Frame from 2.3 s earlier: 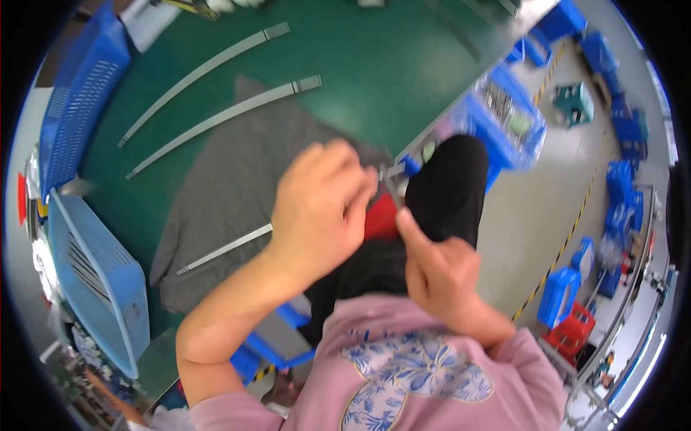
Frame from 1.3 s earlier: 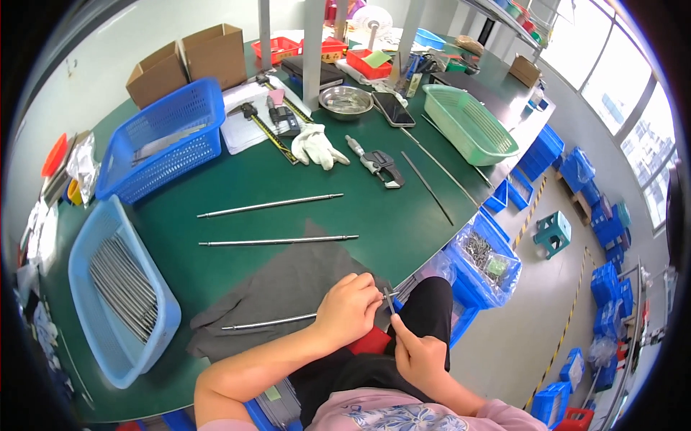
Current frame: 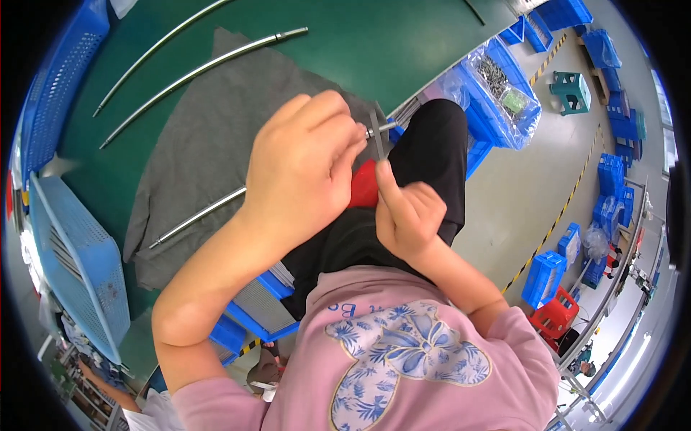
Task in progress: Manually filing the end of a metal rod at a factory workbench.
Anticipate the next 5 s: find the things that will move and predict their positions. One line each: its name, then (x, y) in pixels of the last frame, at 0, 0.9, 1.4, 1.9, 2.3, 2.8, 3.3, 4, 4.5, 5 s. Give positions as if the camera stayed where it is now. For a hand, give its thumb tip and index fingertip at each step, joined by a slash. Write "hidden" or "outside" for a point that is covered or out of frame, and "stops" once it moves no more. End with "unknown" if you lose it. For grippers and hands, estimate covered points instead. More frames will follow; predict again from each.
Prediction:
thin flat metal file: (378, 140) (380, 127) (385, 129) (386, 125) (385, 125) (383, 133) (385, 142) (376, 137) (373, 123) (369, 109)
right hand: (385, 191)/(375, 161) (382, 176)/(370, 146) (385, 179)/(376, 154) (383, 177)/(374, 150) (396, 184)/(383, 150) (398, 188)/(384, 150) (418, 211)/(389, 167) (408, 213)/(381, 167) (373, 182)/(366, 149) (365, 170)/(365, 142)

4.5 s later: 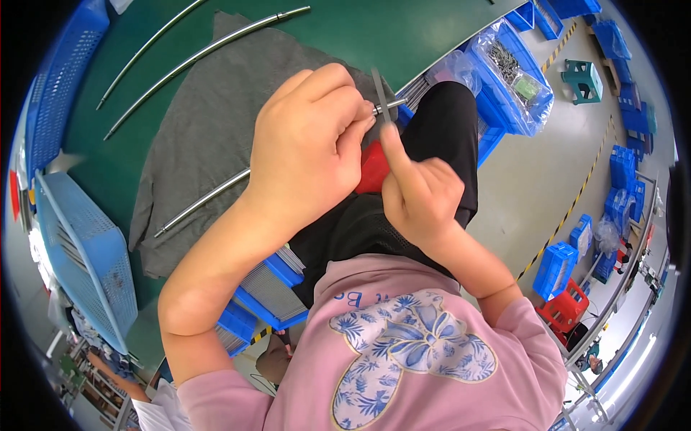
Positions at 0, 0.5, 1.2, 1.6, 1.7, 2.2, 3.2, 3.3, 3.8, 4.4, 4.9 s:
thin flat metal file: (383, 103) (378, 90) (385, 88) (388, 99) (388, 95) (393, 112) (369, 107) (374, 115) (380, 123) (372, 76) (376, 88)
left hand: (359, 113)/(354, 115) (357, 115)/(351, 114) (359, 113)/(353, 112) (363, 122)/(358, 120) (363, 120)/(359, 120) (367, 112)/(358, 113) (349, 123)/(345, 120) (353, 121)/(348, 118) (358, 121)/(353, 121) (354, 118)/(350, 118) (361, 124)/(357, 124)
right hand: (385, 165)/(377, 130) (376, 152)/(375, 122) (386, 140)/(374, 111) (392, 154)/(378, 125) (401, 150)/(385, 114) (423, 179)/(398, 136) (390, 161)/(372, 127) (390, 163)/(382, 136) (389, 155)/(379, 130) (368, 131)/(367, 101) (405, 160)/(382, 116)

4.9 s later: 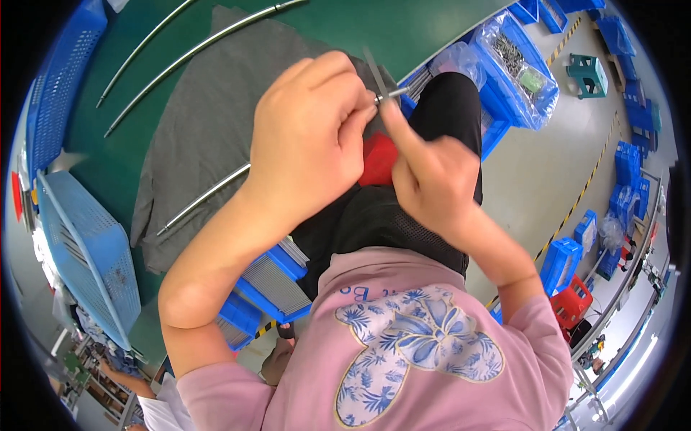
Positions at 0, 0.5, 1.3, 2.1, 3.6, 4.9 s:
long shiny steel rod: (243, 170) (244, 169) (225, 178) (235, 174) stops
thin flat metal file: (377, 79) (393, 113) (467, 90) (438, 67) (420, 56) (434, 55)
left hand: (361, 115)/(357, 115) (363, 109)/(356, 109) (348, 111)/(344, 104) (352, 107)/(352, 102) (354, 123)/(353, 114) (355, 126)/(356, 122)
right hand: (408, 151)/(383, 107) (429, 178)/(398, 131) (436, 129)/(434, 102) (392, 99)/(409, 90) (391, 107)/(399, 93) (404, 109)/(411, 91)

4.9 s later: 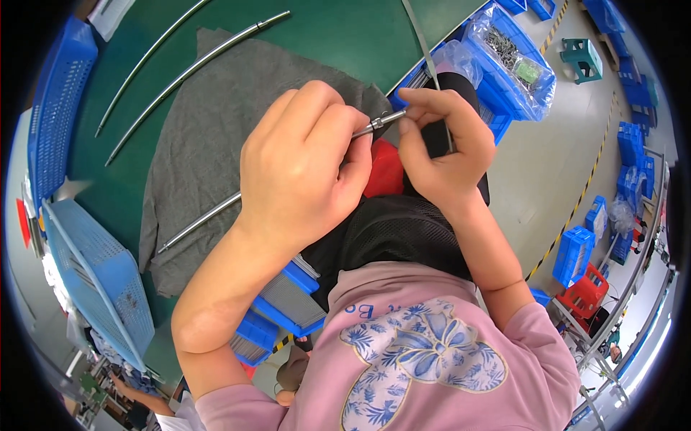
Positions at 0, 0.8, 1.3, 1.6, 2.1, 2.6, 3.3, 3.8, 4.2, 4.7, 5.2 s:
thin flat metal file: (428, 56) (419, 58) (377, 110) (374, 104) (374, 104) (369, 96) (379, 107) (371, 94) (379, 108) (372, 104) (363, 90)
left hand: (353, 137)/(354, 134) (343, 121)/(349, 111) (348, 123)/(351, 112) (351, 122)/(351, 112) (354, 123)/(354, 119) (349, 114)/(348, 116) (353, 117)/(352, 119) (351, 111)/(344, 114) (356, 115)/(352, 118) (352, 118)/(346, 121) (347, 111)/(341, 117)
right hand: (402, 114)/(408, 95) (432, 106)/(424, 91) (398, 152)/(391, 140) (384, 155)/(375, 151) (388, 158)/(382, 149) (391, 154)/(385, 138) (398, 156)/(393, 140) (389, 150)/(382, 130) (393, 163)/(393, 144) (387, 154)/(388, 132) (394, 146)/(381, 126)

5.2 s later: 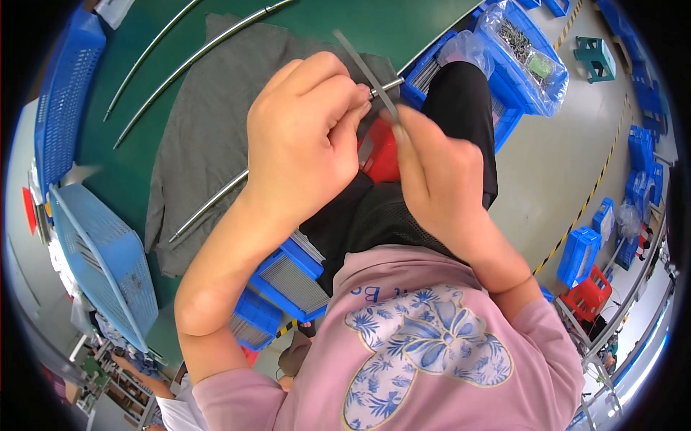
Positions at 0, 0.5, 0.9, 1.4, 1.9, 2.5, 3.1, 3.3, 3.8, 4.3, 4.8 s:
long shiny steel rod: (242, 177) (242, 179) (239, 184) (238, 188) (235, 189) (238, 187) stops
thin flat metal file: (373, 79) (369, 74) (381, 94) (428, 123) (396, 96) (381, 92) (377, 80) (375, 73) (382, 86) (386, 92) (381, 67)
left hand: (356, 99)/(349, 104) (353, 99)/(349, 103) (350, 98)/(348, 99) (356, 111)/(355, 107) (354, 110)/(358, 101) (356, 115)/(362, 103) (359, 111)/(361, 106) (362, 106)/(359, 105) (357, 115)/(357, 113) (361, 105)/(356, 104) (361, 107)/(358, 102)
right hand: (402, 135)/(390, 114) (388, 135)/(387, 111) (384, 139)/(388, 119) (420, 160)/(419, 142) (403, 142)/(393, 146) (385, 137)/(380, 139) (388, 131)/(381, 133) (385, 120)/(380, 122) (387, 131)/(381, 130) (387, 126)/(382, 127) (387, 112)/(382, 114)

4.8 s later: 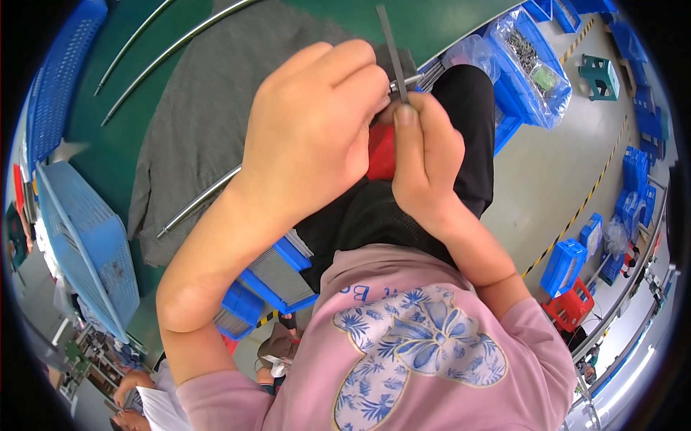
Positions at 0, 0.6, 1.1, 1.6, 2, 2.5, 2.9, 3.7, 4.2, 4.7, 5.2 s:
long shiny steel rod: (234, 172) (236, 178) (234, 175) (230, 175) (233, 176) (228, 177) (220, 184) (222, 187) (232, 190) (340, 122) (397, 97)
thin flat metal file: (395, 60) (399, 97) (398, 96) (386, 60) (392, 79) (384, 67) (445, 126) (501, 58) (426, 65) (492, 58) (542, 59)
left hand: (372, 99)/(370, 95) (370, 102)/(369, 101) (367, 98)/(366, 97) (361, 104)/(366, 102) (363, 101)/(365, 98) (363, 105)/(367, 100) (356, 104)/(360, 98) (352, 116)/(355, 111) (366, 126)/(370, 116) (391, 217)/(396, 197) (363, 193)/(376, 139)
right hand: (396, 108)/(390, 109) (400, 137)/(394, 140) (407, 144)/(400, 140) (392, 109)/(384, 115) (392, 123)/(387, 126) (394, 125)/(387, 133) (441, 165)/(423, 167) (440, 70)/(462, 71) (399, 102)/(414, 108) (491, 69)/(486, 87) (537, 94)/(531, 111)

